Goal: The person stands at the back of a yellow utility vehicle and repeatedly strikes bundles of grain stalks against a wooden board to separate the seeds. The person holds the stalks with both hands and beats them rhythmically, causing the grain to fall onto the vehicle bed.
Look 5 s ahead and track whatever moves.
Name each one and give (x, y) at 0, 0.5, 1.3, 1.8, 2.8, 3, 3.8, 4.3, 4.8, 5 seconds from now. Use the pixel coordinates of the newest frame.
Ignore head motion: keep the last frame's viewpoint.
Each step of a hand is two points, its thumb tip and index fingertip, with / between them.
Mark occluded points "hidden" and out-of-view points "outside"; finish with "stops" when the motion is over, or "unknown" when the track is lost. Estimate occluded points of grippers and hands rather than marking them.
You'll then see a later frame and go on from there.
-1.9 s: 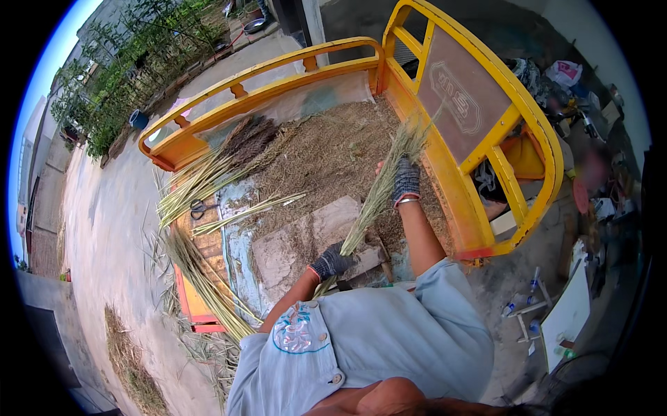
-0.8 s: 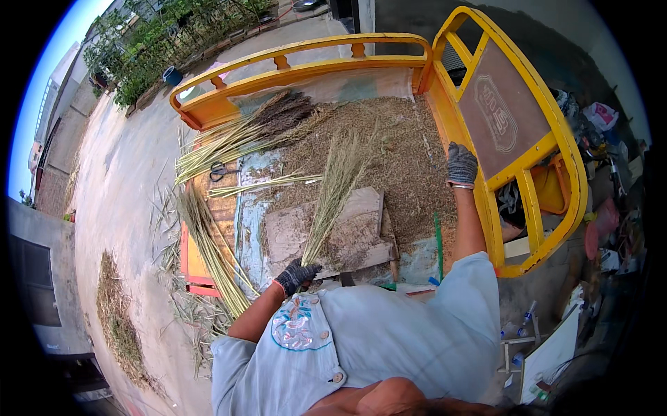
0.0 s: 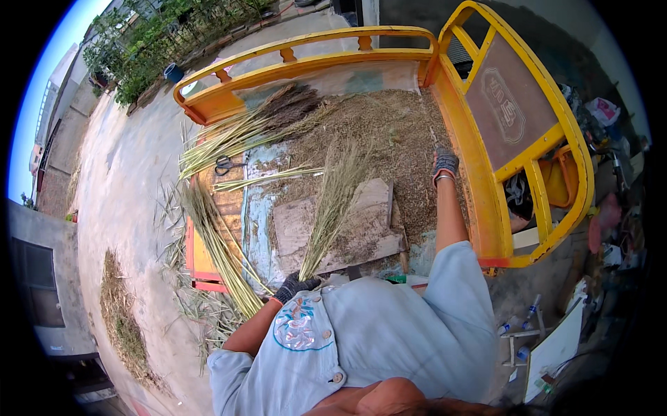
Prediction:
green threshed stalk bundle: (325, 227) (336, 209) (344, 206) (343, 209) (357, 213) (360, 212) (362, 226) (362, 232) (352, 244) (354, 244)
left hand: (318, 281)/(315, 275) (334, 247)/(334, 254) (332, 241)/(336, 242) (327, 241)/(330, 241) (328, 247)/(330, 241) (332, 251)/(335, 244) (344, 242)/(361, 259) (359, 277)/(352, 271) (354, 272)/(347, 273) (352, 275)/(342, 275)
right hand: (433, 148)/(430, 154) (352, 225)/(356, 226) (343, 219)/(341, 217) (347, 232)/(336, 224) (350, 219)/(343, 217) (354, 217)/(346, 216) (354, 238)/(343, 241) (356, 234)/(347, 240) (362, 236)/(370, 232) (364, 248)/(361, 234)

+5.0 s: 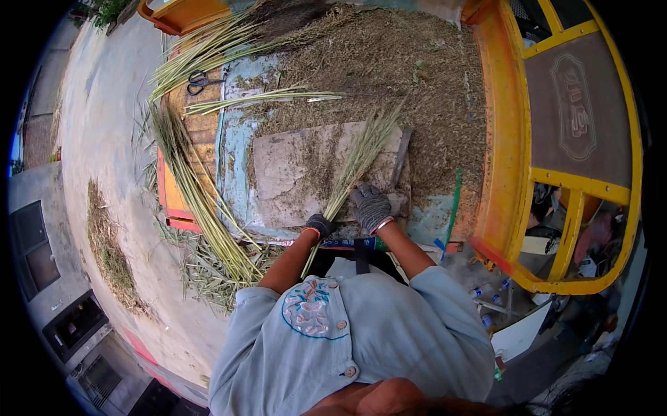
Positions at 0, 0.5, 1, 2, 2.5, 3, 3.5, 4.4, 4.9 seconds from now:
green threshed stalk bundle: (344, 189) (342, 194) (339, 192) (350, 215) (353, 205) (216, 171) (208, 168) (193, 177) (193, 177)
dark-headed grain stalk bundle: (275, 97) (275, 97) (275, 97) (275, 97) (275, 97) (275, 97) (275, 97) (283, 102) (259, 74)
cleaver with wooden handle: (400, 161) (405, 159) (395, 162) (349, 209) (447, 187) (365, 194) (359, 183) (380, 176) (376, 177)
left hand: (337, 227)/(326, 223) (333, 221)/(324, 218) (331, 221)/(324, 213) (323, 227)/(321, 226) (331, 233)/(326, 226) (217, 197)/(200, 200) (200, 181)/(195, 181) (263, 98)/(264, 93) (234, 72)/(235, 67)
right hand: (356, 207)/(356, 189) (396, 177)/(409, 171) (397, 181)/(403, 179) (372, 210)/(379, 204) (440, 196)/(447, 192) (381, 203)/(392, 199) (373, 197)/(385, 195) (381, 197)/(396, 204) (377, 204)/(389, 208)

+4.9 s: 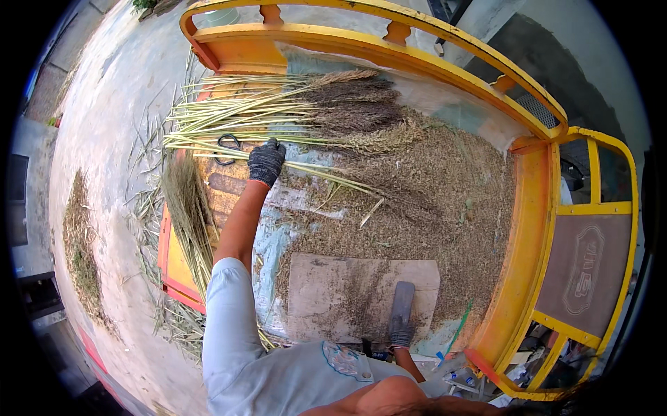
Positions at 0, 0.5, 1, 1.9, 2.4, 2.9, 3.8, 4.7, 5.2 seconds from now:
dark-headed grain stalk bundle: (307, 170) (303, 159) (306, 149) (356, 120) (399, 276) (382, 311) (375, 311) stops
cleaver with wooden handle: (402, 304) (403, 312) (403, 309) (401, 303) (428, 315) (424, 371) stops
left hand: (279, 156)/(281, 149) (277, 139)/(277, 131) (283, 138)/(283, 138) (343, 106)/(346, 102) (355, 335)/(353, 328) (373, 360)/(374, 354) (367, 349)/(369, 340) (362, 346)/(364, 346) (369, 347)/(367, 349)
right hand: (393, 319)/(401, 321) (394, 327)/(398, 329) (393, 322)/(398, 324) (391, 311)/(399, 313) (413, 312)/(427, 305) (377, 327)/(370, 328) (361, 329)/(356, 331) (380, 319)/(374, 319) (371, 320)/(366, 319)

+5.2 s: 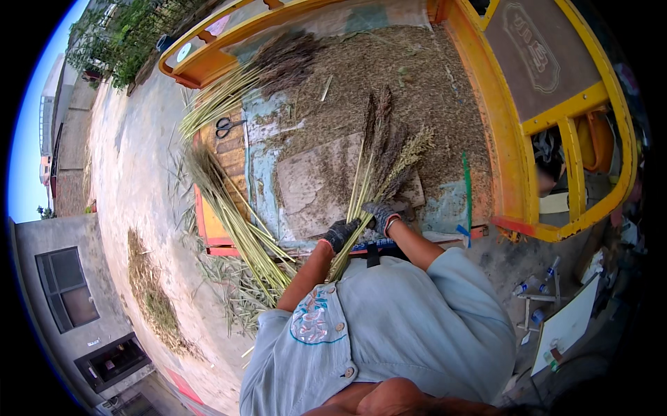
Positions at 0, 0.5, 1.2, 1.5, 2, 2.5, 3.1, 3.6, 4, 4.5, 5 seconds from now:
dark-headed grain stalk bundle: (366, 198) (365, 194) (369, 196) (368, 198) (364, 196) (365, 201) (372, 200) (372, 204) (362, 203) (355, 205) (354, 209)
cleaver with wooden handle: (391, 204) (391, 204) (391, 204) (391, 204) (391, 204) (391, 204) (387, 197) (385, 193) (383, 189) (388, 178) (360, 206)
left hand: (359, 220)/(362, 227) (351, 230)/(354, 234) (353, 228)/(357, 232) (345, 240)/(349, 237) (354, 221)/(359, 225) (355, 233)/(361, 236) (351, 270)/(356, 262) (361, 242)/(360, 232) (361, 229)/(350, 225) (350, 237)/(344, 234) (349, 239)/(343, 238)
right hand: (365, 203)/(361, 205) (365, 190)/(366, 197) (364, 196)/(366, 202) (366, 190)/(375, 195) (358, 205)/(362, 210) (360, 208)/(359, 213) (363, 205)/(362, 208) (362, 211)/(359, 214) (385, 200)/(392, 200) (394, 190)/(404, 186) (377, 220)/(383, 215)

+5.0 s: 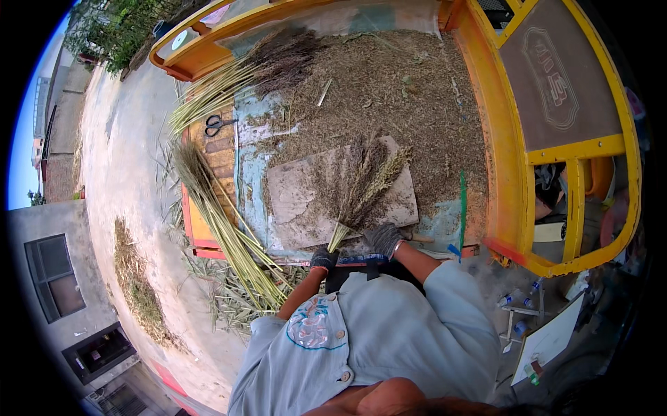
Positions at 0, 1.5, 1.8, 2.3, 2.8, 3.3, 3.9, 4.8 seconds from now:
dark-headed grain stalk bundle: (345, 220) (344, 222) (347, 234) (349, 233) (353, 233) (348, 228) stops
cleaver with wooden handle: (354, 230) (361, 226) (379, 180) (358, 229) (365, 192) (384, 177) (388, 176) (396, 171)
left hand: (339, 251)/(333, 249) (334, 258)/(326, 262) (344, 275)/(344, 278) (346, 268)/(341, 275) (344, 279)/(353, 272) (341, 274)/(340, 272) (339, 261)/(333, 263) (325, 259)/(322, 256)
right hand: (369, 236)/(375, 230) (367, 233)/(375, 227) (392, 197)/(399, 191) (373, 236)/(378, 229) (381, 214)/(389, 211) (391, 200)/(401, 199) (396, 201)/(405, 200) (401, 194)/(411, 192)

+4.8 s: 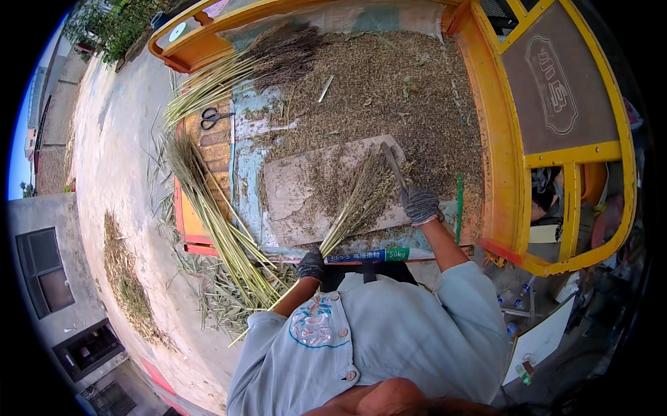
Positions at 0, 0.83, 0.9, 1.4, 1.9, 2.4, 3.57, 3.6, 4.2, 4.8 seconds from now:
dark-headed grain stalk bundle: (342, 227) (345, 223) (345, 220) (342, 222) (340, 227) (351, 221) (358, 219) (358, 219) (357, 215) (356, 212)
cleaver with wooden handle: (395, 170) (400, 171) (414, 160) (408, 163) (390, 177) (397, 190) (375, 214) (374, 214) (360, 229) (401, 171)
left hand: (320, 257)/(316, 254) (332, 249)/(324, 247) (331, 249)/(324, 248) (331, 252)/(325, 248) (334, 260)/(325, 258) (346, 247)/(345, 253) (359, 245)/(358, 243) (358, 245)/(355, 242) (354, 240)/(354, 241) (342, 238)/(332, 234)
right hand: (399, 193)/(409, 191) (406, 189)/(415, 190) (412, 183)/(420, 186) (406, 185)/(414, 189) (395, 198)/(404, 197) (402, 217)/(409, 215) (382, 235)/(390, 232) (382, 234)/(390, 231) (372, 247)/(379, 241) (397, 197)/(408, 198)

